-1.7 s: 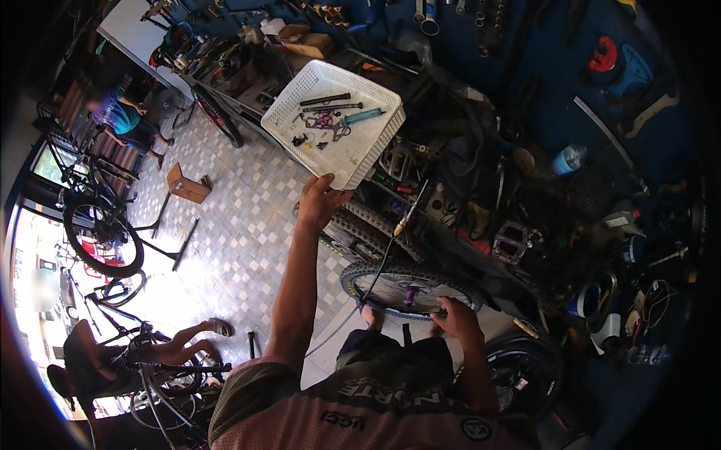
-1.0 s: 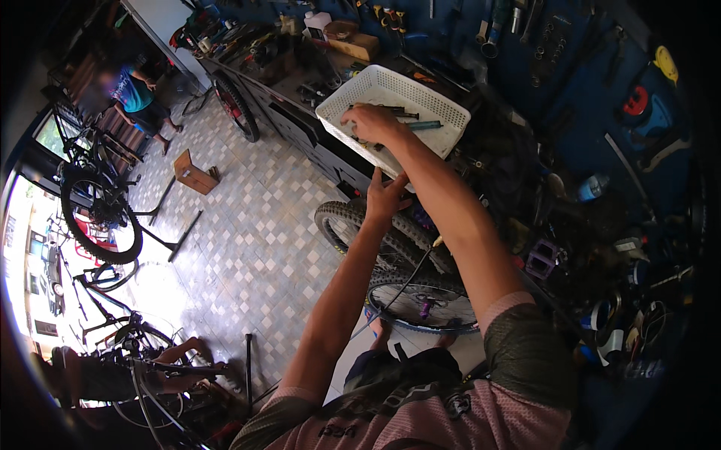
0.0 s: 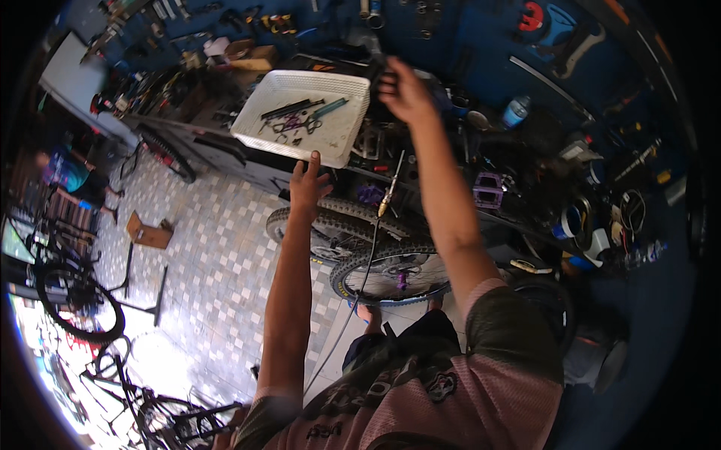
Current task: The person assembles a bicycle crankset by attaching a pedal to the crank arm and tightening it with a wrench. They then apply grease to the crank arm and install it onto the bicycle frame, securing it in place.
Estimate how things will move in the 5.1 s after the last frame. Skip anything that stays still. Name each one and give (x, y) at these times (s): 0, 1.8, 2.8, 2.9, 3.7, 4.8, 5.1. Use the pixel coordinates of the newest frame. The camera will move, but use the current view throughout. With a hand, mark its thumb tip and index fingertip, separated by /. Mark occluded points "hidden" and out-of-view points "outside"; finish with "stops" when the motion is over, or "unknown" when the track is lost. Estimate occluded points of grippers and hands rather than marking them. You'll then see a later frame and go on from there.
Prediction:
black crank arm with purple pedal: (488, 190) hidden outside outside outside outside outside
left hand: (316, 156)/(312, 163) (367, 410)/(369, 404) outside outside outside outside outside

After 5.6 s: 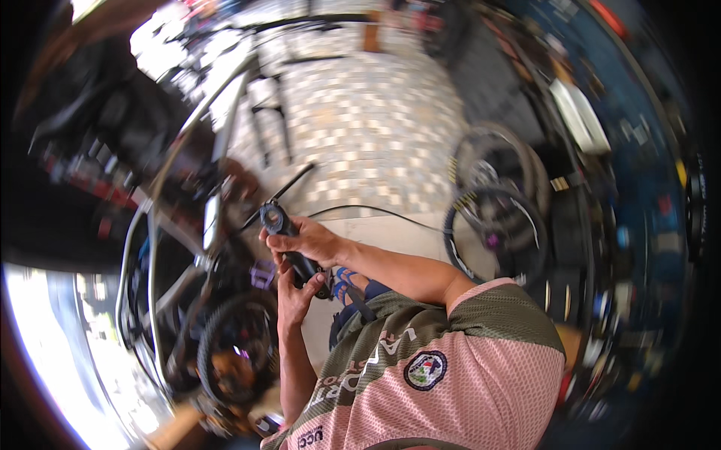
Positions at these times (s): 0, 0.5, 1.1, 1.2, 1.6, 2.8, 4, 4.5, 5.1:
black crank arm with purple pedal: (293, 250) (446, 241) (520, 218) (526, 215) (520, 205) (485, 180) (498, 182) (477, 169) (476, 181)
olive green rag: hidden hidden (593, 218) (593, 218) (614, 207) (496, 184) (498, 180) (490, 190) (485, 194)
left hand: (323, 276)/(310, 264) (445, 264)/(438, 264) (522, 240)/(517, 239) (529, 236)/(524, 235) (526, 223)/(519, 221) (489, 211)/(478, 198) (499, 184)/(500, 182) (480, 210)/(476, 186) (465, 224)/(466, 207)
right hand: (271, 240)/(264, 240) (460, 261)/(455, 233) (596, 220)/(604, 211) (593, 220)/(595, 216) (620, 207)/(616, 205) (489, 182)/(491, 185) (498, 182)/(500, 187) (493, 193)/(479, 188) (479, 197)/(473, 194)

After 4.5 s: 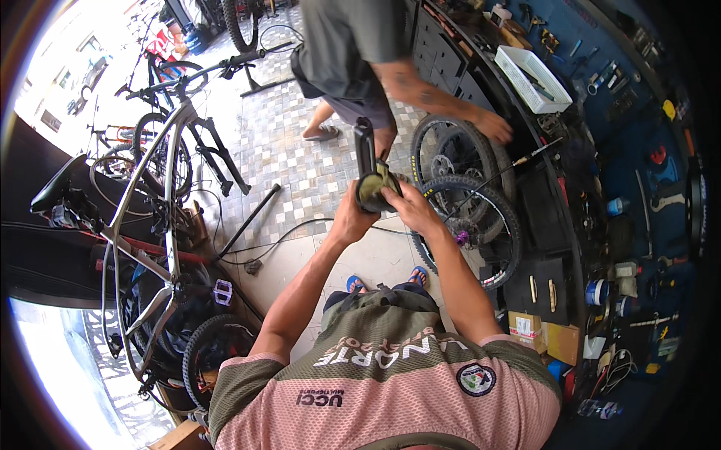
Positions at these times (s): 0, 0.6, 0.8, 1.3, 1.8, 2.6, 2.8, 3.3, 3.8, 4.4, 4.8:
black crank arm with purple pedal: (367, 166) (377, 178) (375, 178) (383, 181) (387, 168) (343, 206) (344, 218) (341, 221) (337, 202) (362, 225) (352, 204)
olive green rag: (380, 186) (386, 191) (388, 189) (398, 178) (412, 176) (347, 203) (358, 230) (348, 240) (369, 240) (364, 223) (431, 148)
left hand: (379, 209)/(371, 184) (371, 226)/(370, 208) (376, 221)/(372, 200) (373, 222)/(371, 198) (372, 199)/(369, 189) (343, 218)/(342, 210) (333, 225)/(338, 214) (334, 219)/(339, 206) (311, 182)/(316, 173) (362, 244)/(354, 226) (366, 216)/(355, 214)
right hand: (382, 189)/(372, 186) (378, 195)/(375, 193) (377, 192)/(381, 187) (401, 158)/(393, 169) (426, 165)/(425, 161) (347, 217)/(353, 194) (338, 239)/(341, 226) (372, 217)/(335, 215) (351, 219)/(358, 225) (374, 225)/(371, 215) (427, 156)/(430, 142)

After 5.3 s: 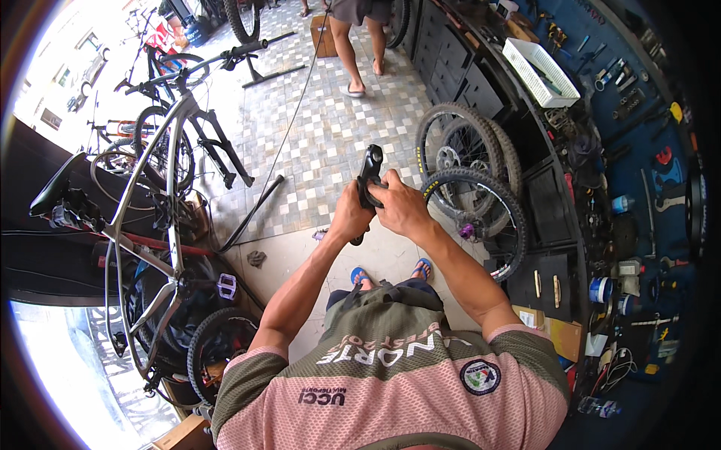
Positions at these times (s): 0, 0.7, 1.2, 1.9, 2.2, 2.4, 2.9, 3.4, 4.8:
black crank arm with purple pedal: (366, 191) (383, 192) (364, 193) (358, 197) (371, 191) (404, 195) (478, 225) (519, 214) (513, 210)
olive green rag: (375, 189) (402, 165) (429, 176) (402, 225) (439, 233) (453, 233) (521, 220) (581, 211) (548, 200)
left hand: (375, 203)/(366, 193) (381, 212)/(375, 196) (363, 212)/(354, 198) (358, 214)/(351, 201) (373, 208)/(365, 197) (401, 214)/(395, 202) (471, 246)/(470, 230) (519, 233)/(516, 220) (516, 226)/(513, 227)
right hand: (381, 208)/(372, 190) (399, 163)/(401, 157) (426, 189)/(416, 165) (394, 187)/(374, 185) (454, 192)/(447, 209) (461, 193)/(451, 204) (510, 227)/(504, 217) (560, 212)/(566, 205) (534, 211)/(529, 197)

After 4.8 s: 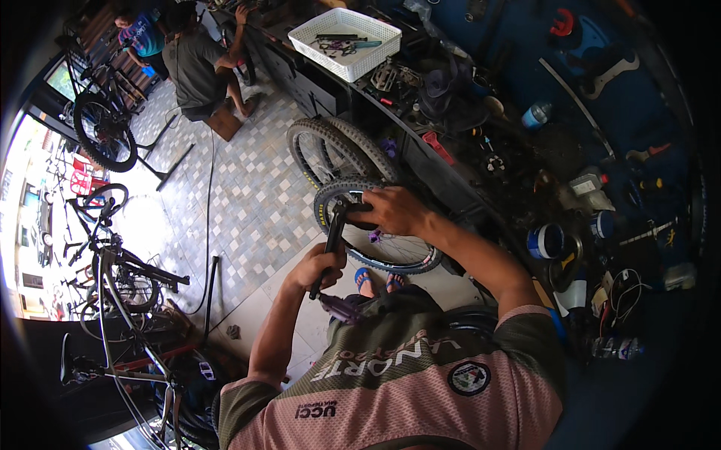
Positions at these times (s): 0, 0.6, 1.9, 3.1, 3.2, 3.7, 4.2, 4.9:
black crank arm with purple pedal: (330, 243) (354, 231) (449, 244) (458, 251) stops
olive green rag: (360, 214) (450, 138) (456, 140) stops
left hand: (340, 260)/(341, 259) (366, 232)/(358, 238) (457, 253)/(448, 258) (467, 259)/(459, 259) (472, 262)/(462, 260) stops
right hand: (371, 221)/(347, 216) (441, 163)/(452, 148) (534, 260)/(543, 249) (538, 255)/(549, 239) (533, 259)/(540, 236) (498, 245)/(491, 220) (497, 256)/(492, 219) (526, 242)/(486, 220)

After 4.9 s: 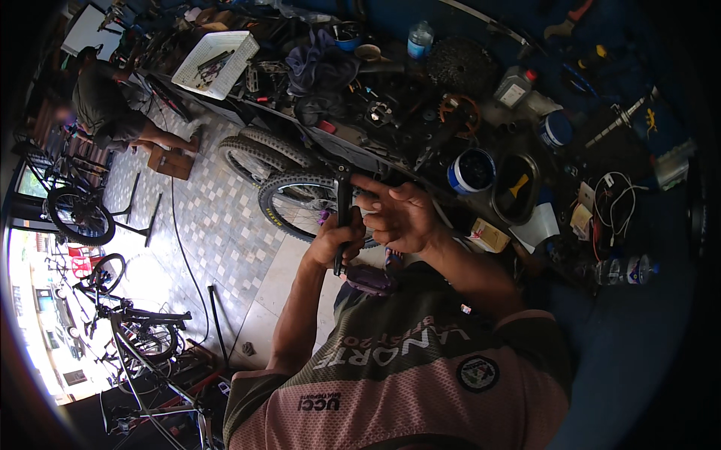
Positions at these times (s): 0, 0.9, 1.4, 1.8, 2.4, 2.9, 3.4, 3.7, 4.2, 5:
black crank arm with purple pedal: (341, 217) (338, 221) (340, 220) (344, 217) (339, 199) (344, 197) (340, 192) (346, 193) (341, 199) (352, 199)
left hand: (359, 231)/(353, 228) (355, 235)/(347, 235) (355, 228)/(347, 229) (356, 217)/(350, 226) (354, 208)/(338, 205) (354, 207)/(338, 205) (350, 201)/(335, 202) (355, 200)/(340, 201) (355, 206)/(340, 209) (365, 209)/(348, 210)
right hand: (396, 188)/(346, 179) (478, 199)/(482, 189) (474, 191)/(474, 175) (402, 180)/(369, 172) (405, 188)/(375, 163) (402, 175)/(365, 172) (412, 178)/(371, 164) (403, 183)/(359, 170) (462, 188)/(466, 169) (473, 193)/(479, 186)

